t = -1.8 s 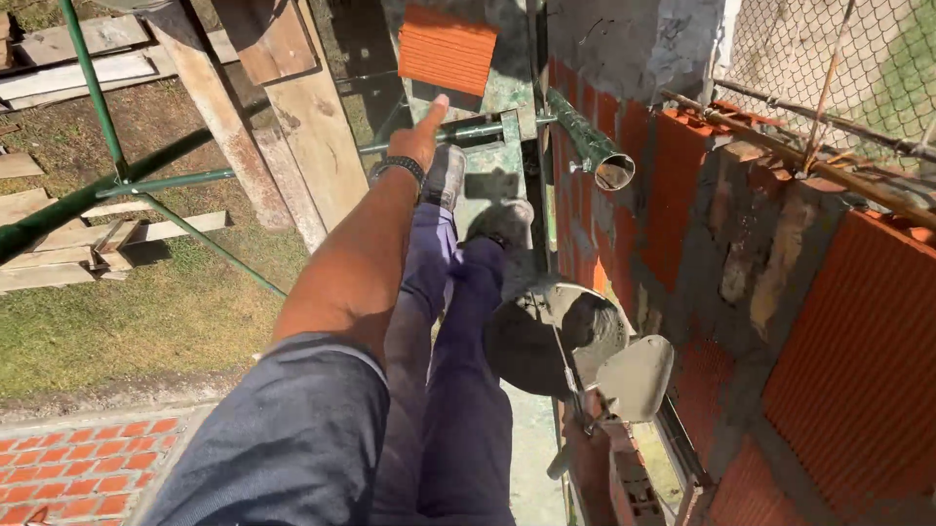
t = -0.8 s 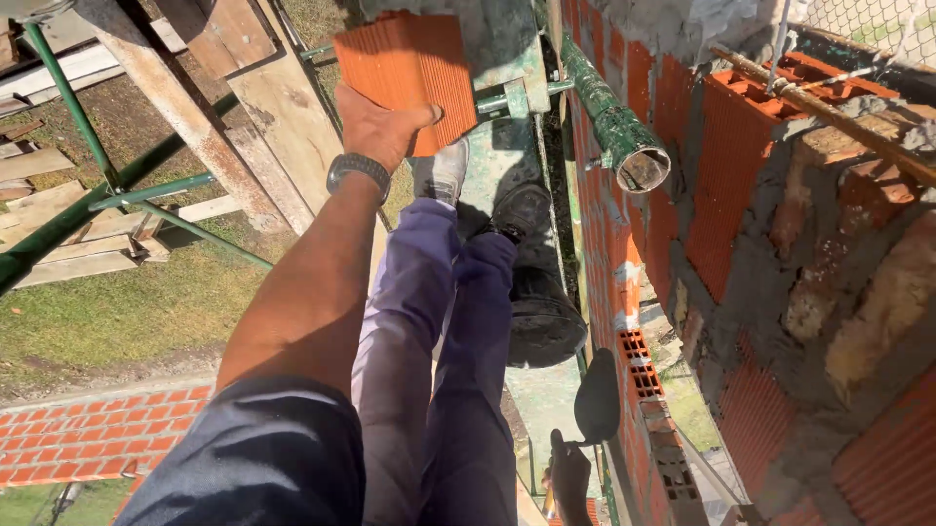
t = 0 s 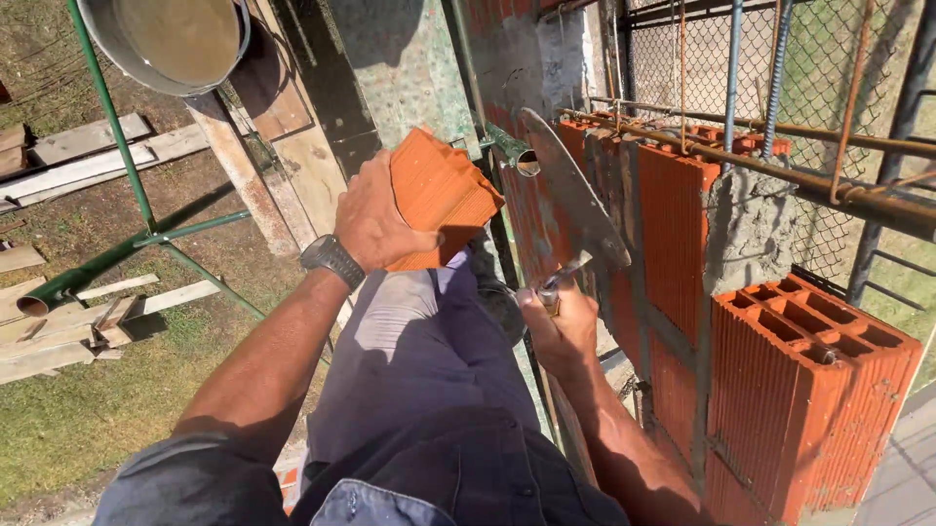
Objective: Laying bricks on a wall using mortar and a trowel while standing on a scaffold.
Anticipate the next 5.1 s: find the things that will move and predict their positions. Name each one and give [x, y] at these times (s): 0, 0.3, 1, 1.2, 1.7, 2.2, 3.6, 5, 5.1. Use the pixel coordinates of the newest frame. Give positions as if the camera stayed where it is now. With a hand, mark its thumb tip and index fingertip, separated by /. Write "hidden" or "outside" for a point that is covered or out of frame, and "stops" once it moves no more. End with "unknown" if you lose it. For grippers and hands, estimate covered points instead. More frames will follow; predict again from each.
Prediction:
cut orange hollow brick: [436, 197] [469, 211] [488, 277] [496, 286] [497, 296] [499, 302] [571, 323] [625, 474] [622, 476]
steel trowel with wooden handle: [576, 190] [551, 176] [567, 218] [554, 236] [594, 221] [528, 244] [577, 350] [565, 404] [567, 410]
left hand: [441, 241]/[389, 154] [466, 259]/[423, 157] [472, 306]/[437, 208] [478, 314]/[443, 212] [480, 323]/[444, 220] [481, 334]/[448, 229] [545, 333]/[513, 222] [531, 466]/[623, 409] [529, 458]/[620, 407]
right hand: [526, 298]/[535, 300] [532, 294]/[542, 301] [543, 322]/[552, 343] [527, 333]/[538, 348] [536, 337]/[550, 361] [531, 356]/[546, 361] [558, 413]/[561, 430] [525, 423]/[520, 404] [527, 421]/[521, 401]

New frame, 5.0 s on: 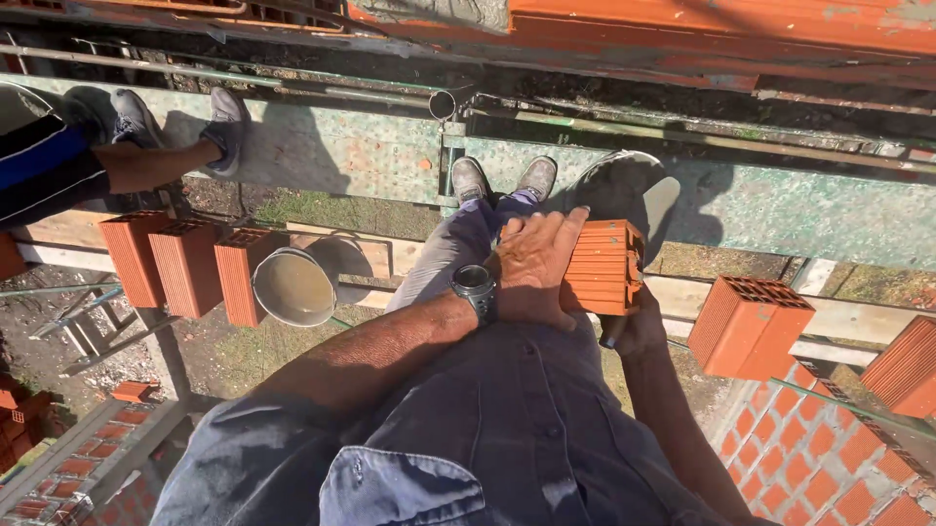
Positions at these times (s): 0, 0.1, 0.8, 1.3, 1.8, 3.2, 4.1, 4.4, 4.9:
cut orange hollow brick: [597, 266] [611, 266] [557, 191] [575, 170] [528, 165] [549, 161] stops
steel trowel with wooden handle: [655, 216] [663, 218] [603, 252] [622, 230] [637, 212] hidden [598, 245] [583, 231] [604, 206]
black mortar bucket: [620, 196] [620, 196] [620, 196] [620, 196] [620, 196] [631, 214] [615, 225] [613, 225] [616, 215]
left hand: [571, 326]/[582, 204] [567, 321]/[582, 204] [511, 215]/[536, 148] [541, 185]/[570, 141] [501, 187]/[516, 144] [578, 193]/[598, 186] [561, 197]/[594, 189] [569, 193]/[597, 186] [584, 181]/[611, 172]
right hand: [633, 271]/[613, 262] [631, 269]/[611, 260] [573, 284]/[572, 305] [633, 221]/[636, 214] [624, 241]/[618, 246] [602, 235]/[600, 241] [591, 260]/[585, 268] [573, 245]/[562, 255] [589, 222]/[578, 225]

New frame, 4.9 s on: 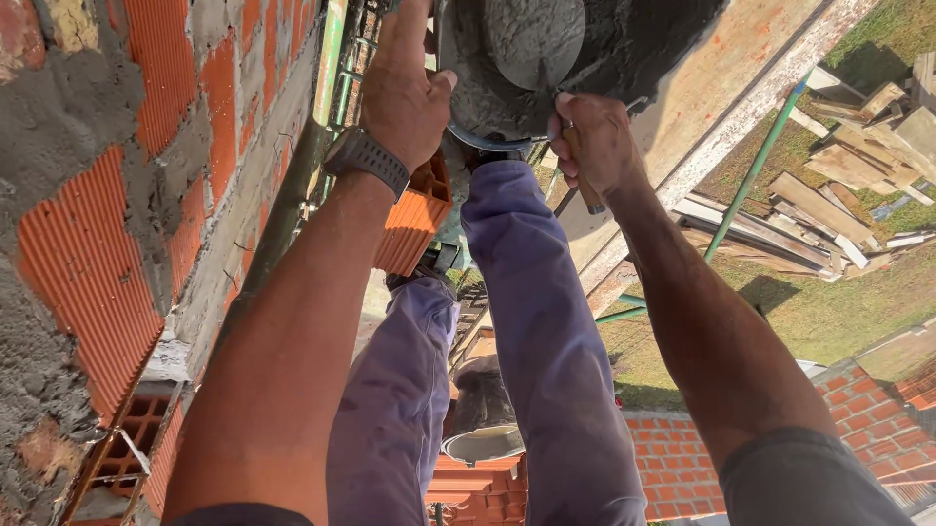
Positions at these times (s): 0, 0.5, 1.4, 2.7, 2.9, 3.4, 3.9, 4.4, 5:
cut orange hollow brick: [412, 216] [412, 216] [431, 234] [407, 172] [408, 167] [412, 163] [421, 130] [427, 64] [425, 68]
steel trowel with wooden handle: [534, 32] [562, 26] [625, 102] [582, 40] outside outside outside [789, 43] [602, 56]
black mortar bucket: [563, 51] [557, 8] stops
left hand: [450, 68]/outside [469, 242]/[357, 196] [423, 375]/[325, 165] [416, 252]/[345, 129] [409, 251]/[340, 123] [418, 247]/[360, 122] [423, 236]/[288, 83] [456, 189]/[335, 17] [440, 186]/[314, 17]
right hand: [561, 99]/[553, 136] [592, 124]/[577, 157] [682, 277]/[674, 296] [651, 15]/outside [611, 28]/[635, 48] [599, 27]/[606, 42] [737, 58]/[740, 83] [814, 158]/[802, 134] [658, 140]/[663, 176]

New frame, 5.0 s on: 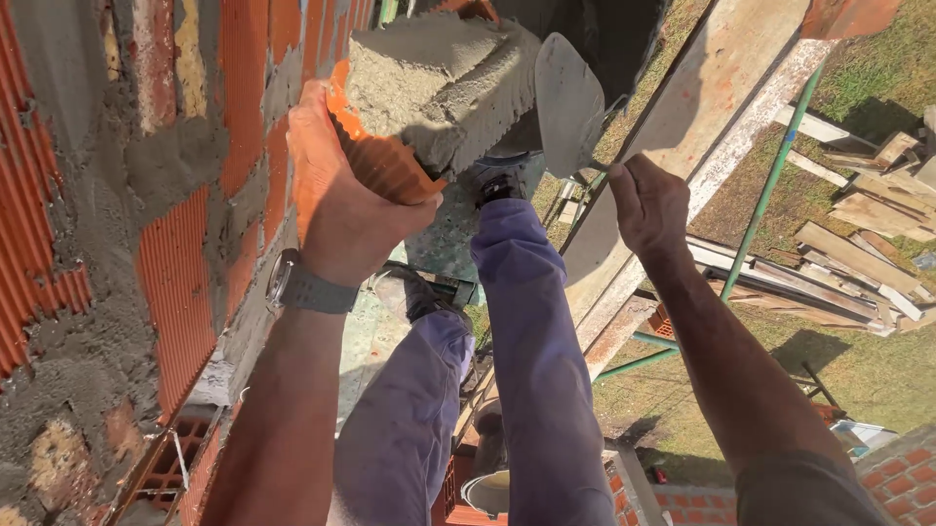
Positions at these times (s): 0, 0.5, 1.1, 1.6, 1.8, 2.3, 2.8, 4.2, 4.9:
cut orange hollow brick: [421, 111] [456, 167] [448, 203] [379, 456] outside hidden hidden hidden hidden
steel trowel with wooden handle: [566, 105] [558, 81] [551, 76] [608, 149] [639, 397] outside outside [723, 377] outside
left hand: [431, 189]/[347, 79] [445, 239]/[385, 125] [445, 272]/[374, 163] outside/[271, 431] outside unknown
right hand: [615, 166]/[627, 196] [639, 121]/[664, 136] [616, 78]/[654, 101] [618, 290]/[631, 323] [677, 490]/outside outside outside [873, 480]/[815, 467] outside

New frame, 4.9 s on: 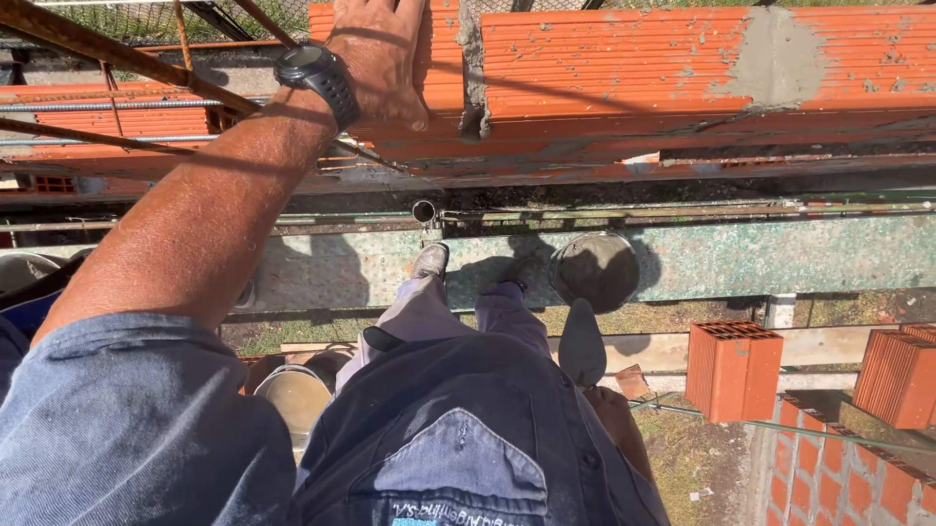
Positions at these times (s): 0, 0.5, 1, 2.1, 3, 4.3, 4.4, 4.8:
cut orange hollow brick: [417, 66] [425, 63] [429, 68] [389, 80] [392, 73] [388, 75] [391, 72] [396, 72]
steel trowel with wooden handle: [581, 345] [575, 213] [476, 64] [460, 52] [386, 37] [406, 21] [410, 22] [422, 30]
left hand: [416, 130]/[416, 15] [423, 127]/outside [424, 110]/outside [327, 83]/[351, 86] [345, 78]/[322, 97] [346, 106]/[310, 92] [345, 103]/[319, 82] [349, 99]/[340, 71]
right hand: [581, 411]/[584, 404] [598, 342]/[590, 343] [544, 178]/[542, 198] [532, 147]/[547, 167] [469, 120]/[482, 137] [491, 123]/[510, 146] [492, 124]/[510, 143] [497, 121]/[506, 139]

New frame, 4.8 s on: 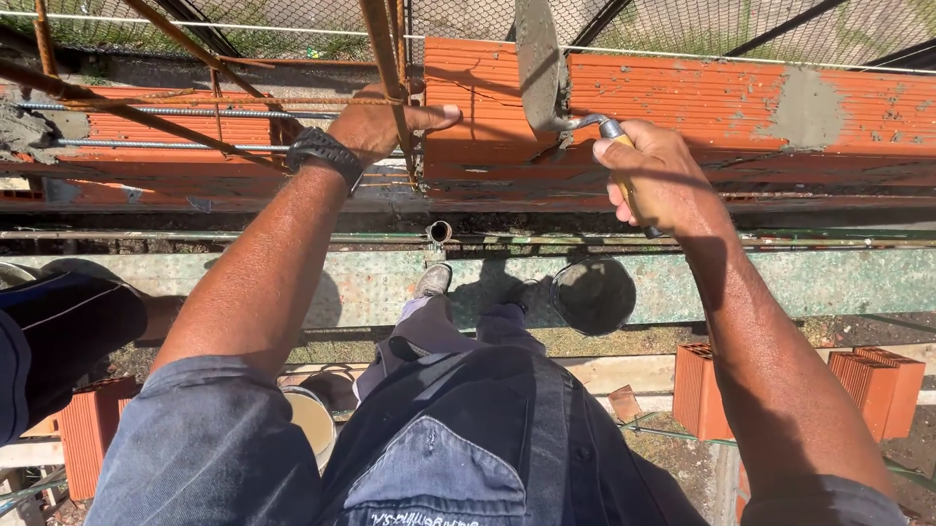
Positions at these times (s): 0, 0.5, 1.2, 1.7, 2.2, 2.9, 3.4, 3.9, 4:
cut orange hollow brick: [480, 96] [482, 96] [481, 92] [501, 110] stops
steel trowel with wooden handle: [538, 61] [544, 61] [507, 22] [507, 48] [525, 40] [599, 25] [624, 72] [587, 76] [570, 82]
left hand: [458, 117]/[430, 92] [459, 117]/[440, 111] [453, 114]/[428, 90] [365, 110]/[361, 116] [513, 177]/[496, 69] [493, 162]/[493, 74] [501, 160]/[490, 86] [495, 159]/[484, 81] [498, 158]/[488, 88]
right hand: [600, 144]/[602, 161] [597, 159]/[596, 162] [517, 116]/[529, 43] [521, 116]/[563, 103] [522, 118]/[555, 104] [648, 39]/[648, 48] [621, 77]/[629, 85] [627, 89]/[625, 107] [619, 101]/[624, 115]

